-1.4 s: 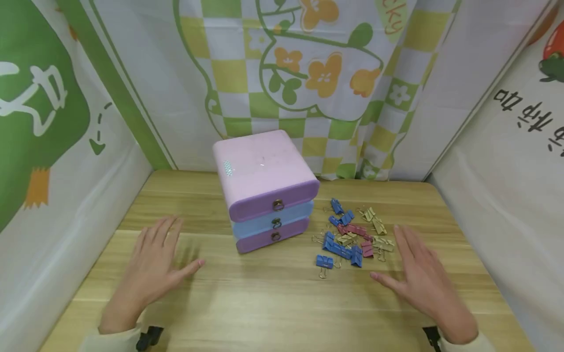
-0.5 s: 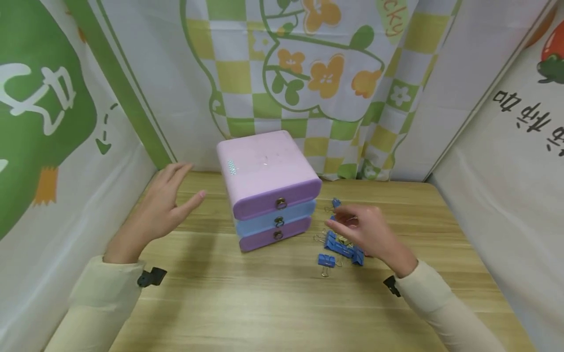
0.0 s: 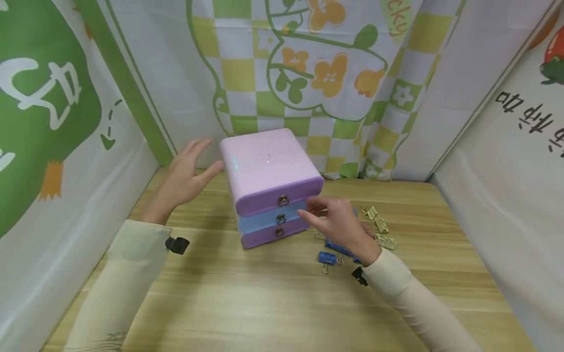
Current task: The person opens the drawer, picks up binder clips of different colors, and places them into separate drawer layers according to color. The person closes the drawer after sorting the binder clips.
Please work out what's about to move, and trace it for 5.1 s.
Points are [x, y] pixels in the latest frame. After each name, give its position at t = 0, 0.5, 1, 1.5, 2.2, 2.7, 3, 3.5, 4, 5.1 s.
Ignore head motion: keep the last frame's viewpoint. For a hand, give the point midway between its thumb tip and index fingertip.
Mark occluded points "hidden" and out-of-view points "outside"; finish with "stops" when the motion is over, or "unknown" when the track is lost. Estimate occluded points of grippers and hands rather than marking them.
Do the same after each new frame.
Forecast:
purple top drawer: [280, 198] [280, 198] [280, 197] [279, 198] [280, 200] [284, 204] [286, 207] [289, 214] stops
left hand: [211, 152] [224, 137] [229, 140] [227, 143] [222, 148] stops
right hand: [293, 211] [280, 206] [277, 205] [273, 208] [275, 210] [281, 217] [284, 222] [292, 235] [296, 246] [324, 259]

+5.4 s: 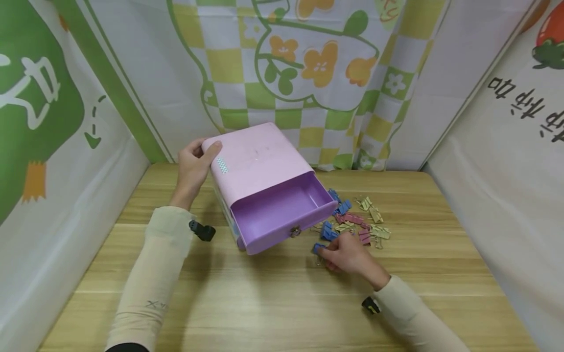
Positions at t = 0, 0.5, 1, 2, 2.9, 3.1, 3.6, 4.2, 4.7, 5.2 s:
blue binder clip: [318, 250] [316, 250] [310, 255] [341, 203] [293, 193] [278, 203] [255, 218] [249, 227] stops
right hand: [315, 256] [314, 255] [311, 252] [341, 193] [295, 185] [281, 196] [256, 212] [258, 217] [279, 190] [325, 178]

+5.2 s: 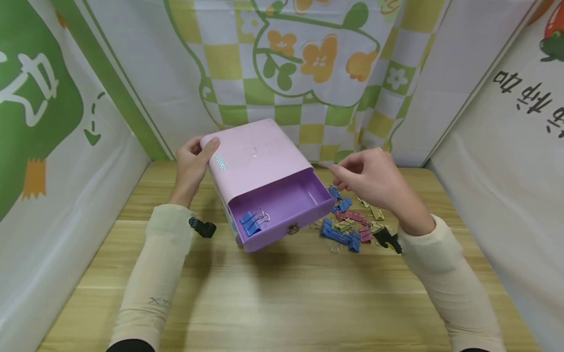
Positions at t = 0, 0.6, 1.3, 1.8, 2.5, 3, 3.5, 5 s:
blue binder clip: [339, 237] [339, 237] [338, 237] [329, 254] [332, 251] [340, 216] [343, 181] [274, 213]
right hand: [323, 175] [341, 223] [335, 242] [330, 251] [334, 242] [341, 210] [345, 177] [275, 203]

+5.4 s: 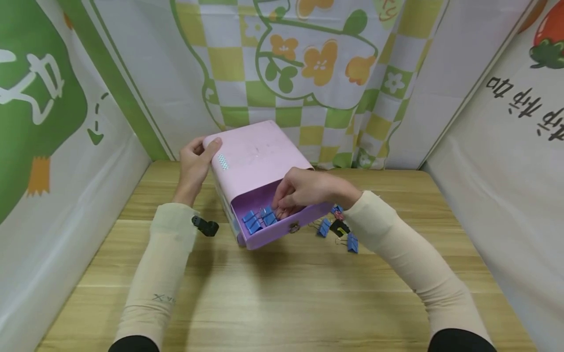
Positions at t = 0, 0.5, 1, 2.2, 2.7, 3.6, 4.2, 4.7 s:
blue binder clip: [324, 228] [324, 228] [324, 228] [324, 228] [321, 231] [321, 227] [341, 181] [338, 170]
left hand: [213, 141] [212, 138] [210, 142] [224, 174] [223, 174] unknown
right hand: [269, 207] [271, 204] [319, 167] [306, 211] [301, 212] [316, 216] [336, 174] [335, 162]

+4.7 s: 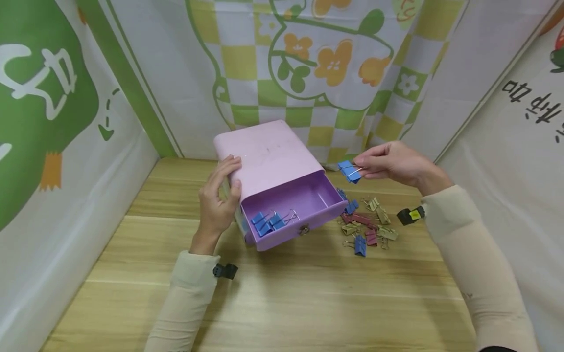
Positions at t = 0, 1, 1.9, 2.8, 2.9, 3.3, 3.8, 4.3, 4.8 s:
blue binder clip: [350, 172] [299, 199] [287, 213] stops
blue binder clip: [360, 246] [360, 246] [360, 246] [360, 246] [360, 246] [360, 246] [360, 247] [358, 251] [343, 264]
right hand: [347, 164] [300, 185] [287, 198] [351, 180] [352, 187] [348, 221] [346, 236] [344, 242] [337, 251]

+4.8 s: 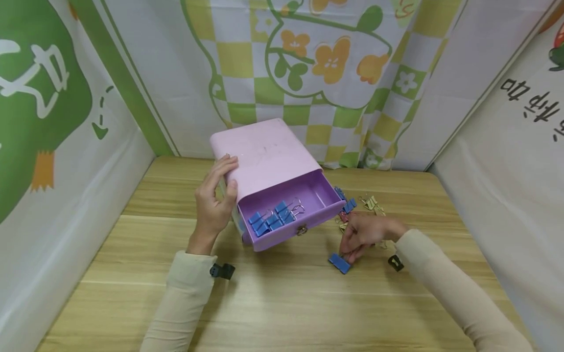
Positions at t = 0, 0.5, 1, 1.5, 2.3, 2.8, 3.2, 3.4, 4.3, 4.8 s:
blue binder clip: [340, 263] [336, 240] [351, 191] [340, 178] [309, 199] [297, 210] stops
right hand: [334, 250] [336, 230] [352, 186] [342, 170] [308, 187] [295, 202] [305, 191] [314, 179] [340, 190] [336, 195]

